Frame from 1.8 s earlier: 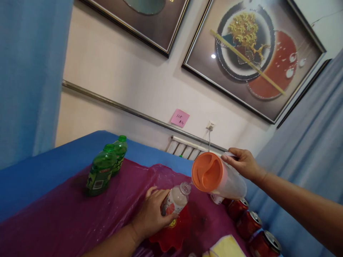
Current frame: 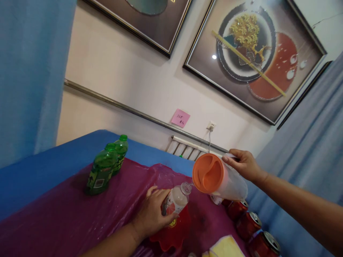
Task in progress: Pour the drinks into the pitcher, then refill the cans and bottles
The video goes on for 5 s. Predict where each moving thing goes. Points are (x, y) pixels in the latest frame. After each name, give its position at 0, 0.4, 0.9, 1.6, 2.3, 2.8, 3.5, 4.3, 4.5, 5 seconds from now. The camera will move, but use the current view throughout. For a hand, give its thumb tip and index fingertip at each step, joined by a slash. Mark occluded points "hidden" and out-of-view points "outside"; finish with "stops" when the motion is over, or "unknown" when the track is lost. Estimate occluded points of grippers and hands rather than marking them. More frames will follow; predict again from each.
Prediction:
clear pitcher with orange lid: (220, 178) (221, 179) (218, 182) (208, 185) (199, 180) (201, 183) (202, 181) (209, 178) stops
left hand: (177, 215)/(176, 195) (175, 216)/(175, 195) (175, 216)/(175, 195) (173, 200)/(169, 190) (172, 203)/(169, 187) (172, 205)/(170, 189) (174, 204)/(170, 189) (178, 216)/(179, 194) (175, 211)/(176, 191) (175, 208)/(174, 189)
right hand: (221, 158)/(236, 164) (222, 159)/(237, 164) (221, 162)/(235, 169) (227, 167)/(227, 181) (220, 174)/(216, 184) (222, 179)/(217, 189) (223, 180)/(216, 189) (179, 214)/(188, 185) (189, 231)/(187, 211) outside/(189, 256)

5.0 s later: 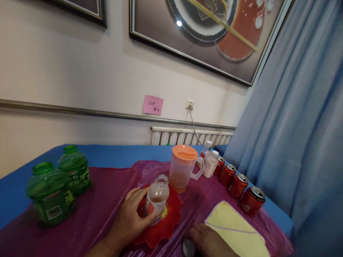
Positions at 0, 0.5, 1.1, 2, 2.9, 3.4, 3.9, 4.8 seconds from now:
clear bottle with white and red fruit label: (157, 199) (156, 200) (159, 204) (161, 208) stops
white bottle cap: (189, 248) (180, 193) (178, 183) (177, 192) (174, 190) (176, 193) stops
left hand: (156, 209)/(152, 190) (156, 211)/(153, 191) (161, 218)/(158, 196) (160, 220)/(162, 199) (161, 219)/(162, 198) (161, 220)/(162, 197) (161, 223)/(162, 198) (163, 223)/(162, 199)
right hand: outside/(184, 243) (178, 197)/(178, 190) (179, 183)/(179, 177) (177, 199)/(179, 184) (180, 196)/(181, 179) (177, 200)/(179, 184) (178, 201)/(181, 183) (180, 199)/(182, 191)

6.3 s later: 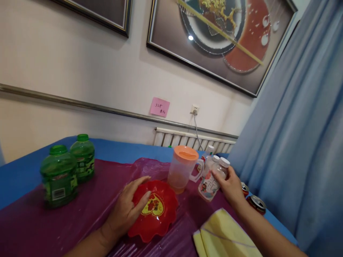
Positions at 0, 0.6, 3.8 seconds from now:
green plastic bottle: (59, 176) (59, 176) (60, 169)
left hand: (147, 193)/(148, 179) (148, 195)/(150, 182) (76, 177)/(58, 176)
right hand: (213, 171)/(217, 165) (214, 171)/(223, 172) (201, 225)/(198, 229)

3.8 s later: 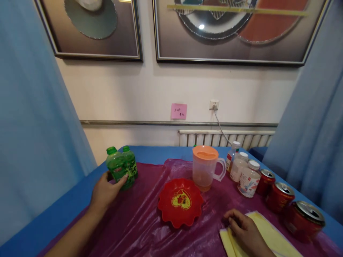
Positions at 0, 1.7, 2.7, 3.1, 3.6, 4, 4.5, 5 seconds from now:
clear pitcher with orange lid: (205, 168) (202, 161) (201, 150) stops
green plastic bottle: (118, 168) (176, 181) (177, 182) stops
left hand: (127, 173)/(118, 172) (174, 189)/(171, 175) (174, 193)/(173, 177) (174, 194)/(173, 177) stops
right hand: (227, 219)/(224, 222) (216, 143)/(220, 155) (194, 124)/(213, 130) (193, 127)/(212, 131) (193, 127)/(211, 130) stops

